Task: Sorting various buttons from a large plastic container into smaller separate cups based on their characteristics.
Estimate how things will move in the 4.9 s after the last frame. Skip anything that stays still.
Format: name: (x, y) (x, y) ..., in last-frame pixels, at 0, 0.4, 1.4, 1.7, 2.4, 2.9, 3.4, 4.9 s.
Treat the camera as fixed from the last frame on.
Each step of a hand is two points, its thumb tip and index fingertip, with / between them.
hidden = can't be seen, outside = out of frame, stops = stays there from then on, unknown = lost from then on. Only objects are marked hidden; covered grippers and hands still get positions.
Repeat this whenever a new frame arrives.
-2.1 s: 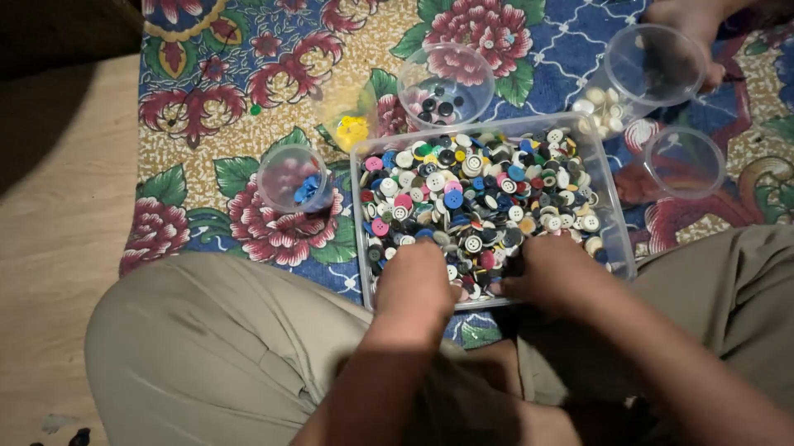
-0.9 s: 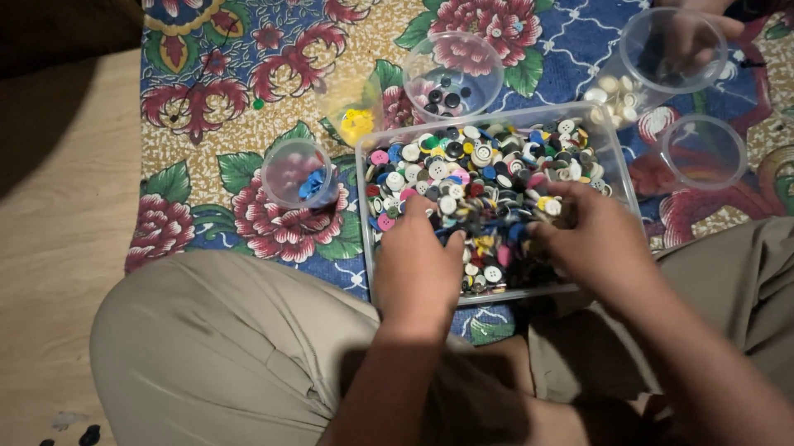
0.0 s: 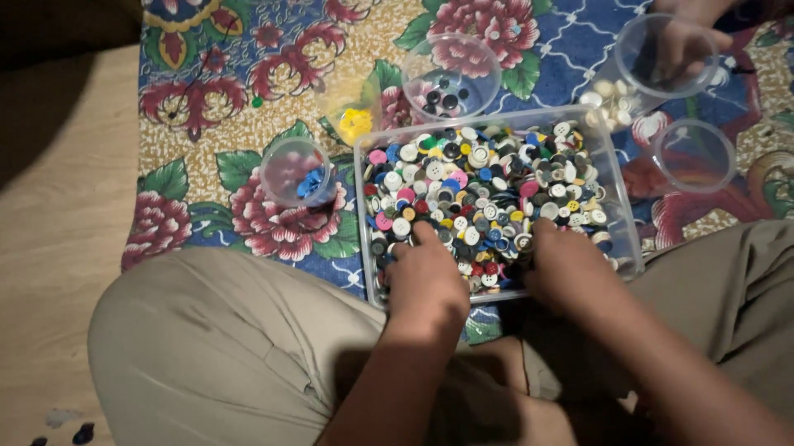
white button: hidden hidden hidden hidden hidden hidden (463, 244) (483, 242)
left hand: (458, 282)/(421, 245) (461, 271)/(419, 234) (460, 272)/(430, 250) (465, 233)/(437, 214) (462, 262)/(445, 247) (464, 256)/(452, 241) (461, 257)/(460, 236) (478, 250)/(477, 241)
right hand: (530, 279)/(547, 248) (511, 260)/(528, 232) (491, 267)/(513, 255) (507, 235)/(510, 213) (532, 264)/(531, 259) (525, 239)/(536, 213) (551, 254)/(549, 252) (543, 272)/(534, 242)

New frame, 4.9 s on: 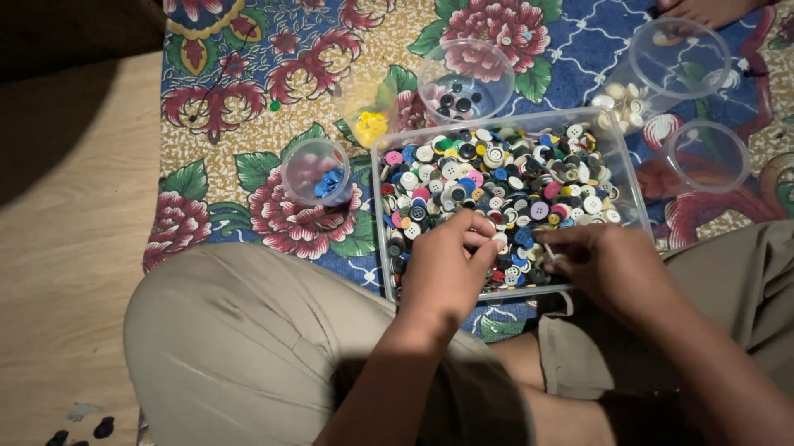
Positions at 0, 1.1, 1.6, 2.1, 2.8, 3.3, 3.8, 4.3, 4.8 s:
white button: (550, 253) (538, 268) (524, 253) (536, 233) hidden hidden hidden hidden hidden
white button: (499, 239) (500, 243) (520, 239) (541, 216) hidden hidden hidden hidden hidden
left hand: (493, 247)/(492, 239) (494, 247)/(493, 242) (509, 247)/(514, 232) (516, 238)/(508, 218) (504, 249)/(499, 232) (493, 239)/(496, 223) (477, 239)/(468, 209) (482, 241)/(459, 191) (503, 227)/(510, 198)
right hand: (558, 270)/(548, 241) (543, 275)/(547, 272) (527, 253)/(515, 251) (561, 206)/(532, 205) (716, 68)/(687, 70) (617, 169)/(599, 148) (558, 234)/(556, 208) stops

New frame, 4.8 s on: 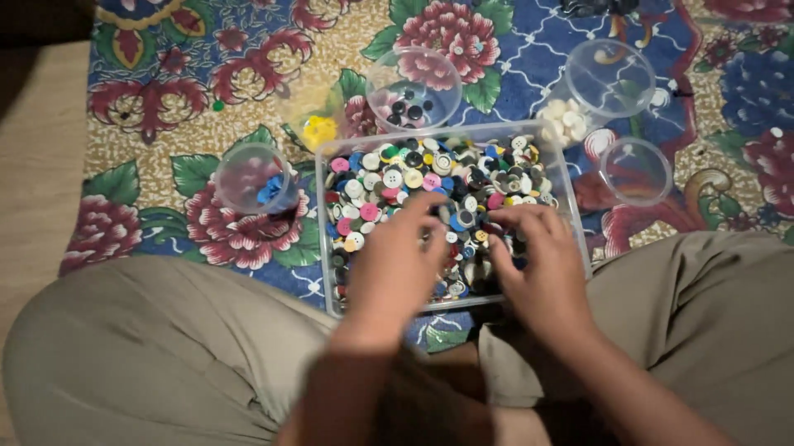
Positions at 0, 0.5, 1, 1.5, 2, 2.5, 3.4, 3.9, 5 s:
red button: hidden hidden hidden hidden hidden hidden (427, 232) (442, 245) hidden
left hand: (438, 235)/(445, 206) (363, 225)/(361, 222) (354, 218)/(359, 221) (352, 246)/(365, 252) (370, 256)/(369, 254) (377, 234)/(376, 227) (394, 219)/(401, 213) (332, 205)/(338, 202) (395, 246)/(401, 216)
right hand: (491, 244)/(490, 221) (474, 257)/(460, 239) (428, 288)/(417, 283) (435, 280)/(432, 285) (418, 291)/(419, 282) (441, 245)/(440, 246) (438, 231)/(429, 221) (448, 237)/(435, 226) (553, 195)/(560, 170)

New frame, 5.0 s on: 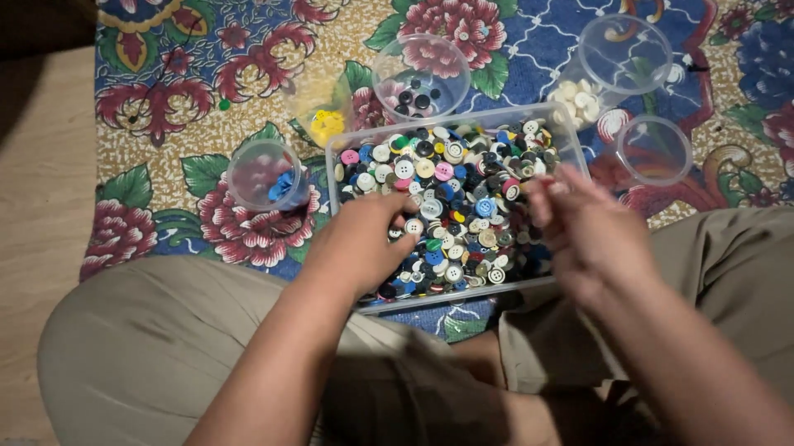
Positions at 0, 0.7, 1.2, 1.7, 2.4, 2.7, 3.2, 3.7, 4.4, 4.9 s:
red button: hidden hidden hidden hidden (406, 189) (406, 189) (410, 184) (393, 189) (409, 196) (487, 243)
left hand: (405, 241)/(410, 211) (405, 247)/(411, 223) (350, 198)/(356, 209) (341, 190)/(343, 191) (389, 206)/(397, 203) (378, 205)/(397, 198) (406, 205)/(408, 199) (382, 194)/(386, 190) (402, 210)/(406, 199) (463, 236)/(468, 216)
right hand: (561, 186)/(567, 162) (645, 170)/(669, 140) (469, 259)/(439, 252) (503, 241)/(468, 222) (457, 264)/(427, 254) (463, 267)/(437, 257) (468, 272)/(442, 264) (470, 247)/(455, 205) (492, 247)/(472, 227) (501, 217)/(474, 212)

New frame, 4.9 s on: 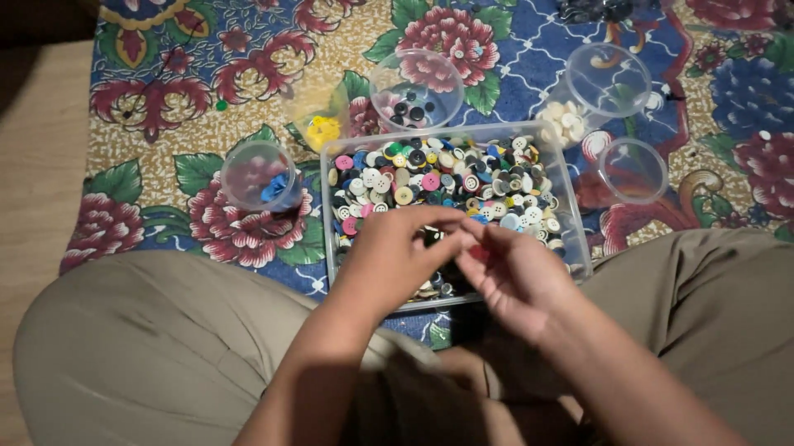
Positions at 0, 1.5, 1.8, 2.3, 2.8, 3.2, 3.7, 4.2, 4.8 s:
red button: hidden hidden hidden (392, 242) (393, 237) (394, 233) hidden hidden (561, 213)
left hand: (454, 245)/(460, 226) (392, 241)/(389, 257) (361, 239)/(369, 240) (386, 255)/(394, 242) (386, 249)/(385, 240) (393, 250)/(390, 239) (418, 263)/(419, 244) (418, 273)/(425, 250) (413, 286)/(417, 266)
right hand: (492, 228)/(466, 222) (500, 239)/(487, 214) (493, 245)/(471, 223) (410, 287)/(405, 278) (425, 268)/(424, 264) (445, 245)/(434, 235) (433, 220)/(413, 232) (524, 221)/(504, 210) (581, 221)/(574, 199)

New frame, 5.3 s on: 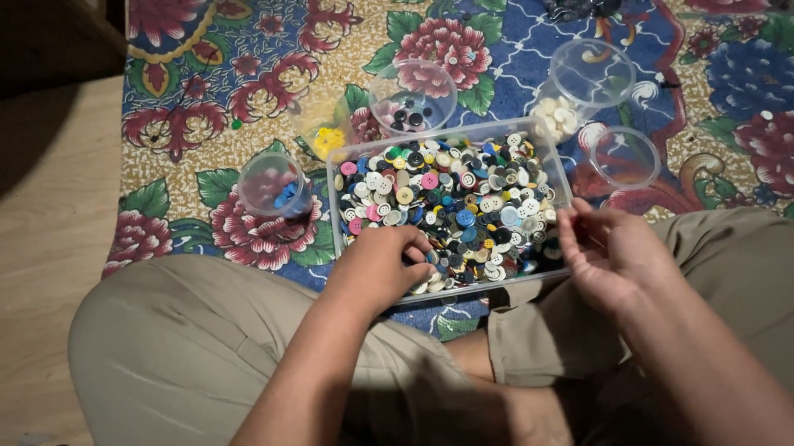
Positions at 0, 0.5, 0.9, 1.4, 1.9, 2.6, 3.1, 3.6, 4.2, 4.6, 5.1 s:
red button: (572, 213) (626, 167) hidden hidden hidden hidden hidden hidden hidden hidden hidden
left hand: (420, 273)/(424, 259) (419, 274)/(422, 259) (423, 264)/(428, 255) (435, 279)/(443, 269) (426, 279)/(431, 267) (413, 274)/(432, 242) (423, 253)/(431, 205) (415, 264)/(419, 247) (419, 271)/(423, 251) (431, 269)/(425, 243) (420, 263)/(425, 249)
right hand: (592, 215)/(579, 202) (652, 162)/(642, 158) (603, 164)/(610, 124) (471, 243)/(456, 210) (487, 252)/(486, 227) (502, 227)/(491, 205) (444, 246)/(434, 231) (503, 230)/(489, 213) (481, 246)/(478, 230) (487, 232)/(480, 208) (476, 241)/(462, 215)

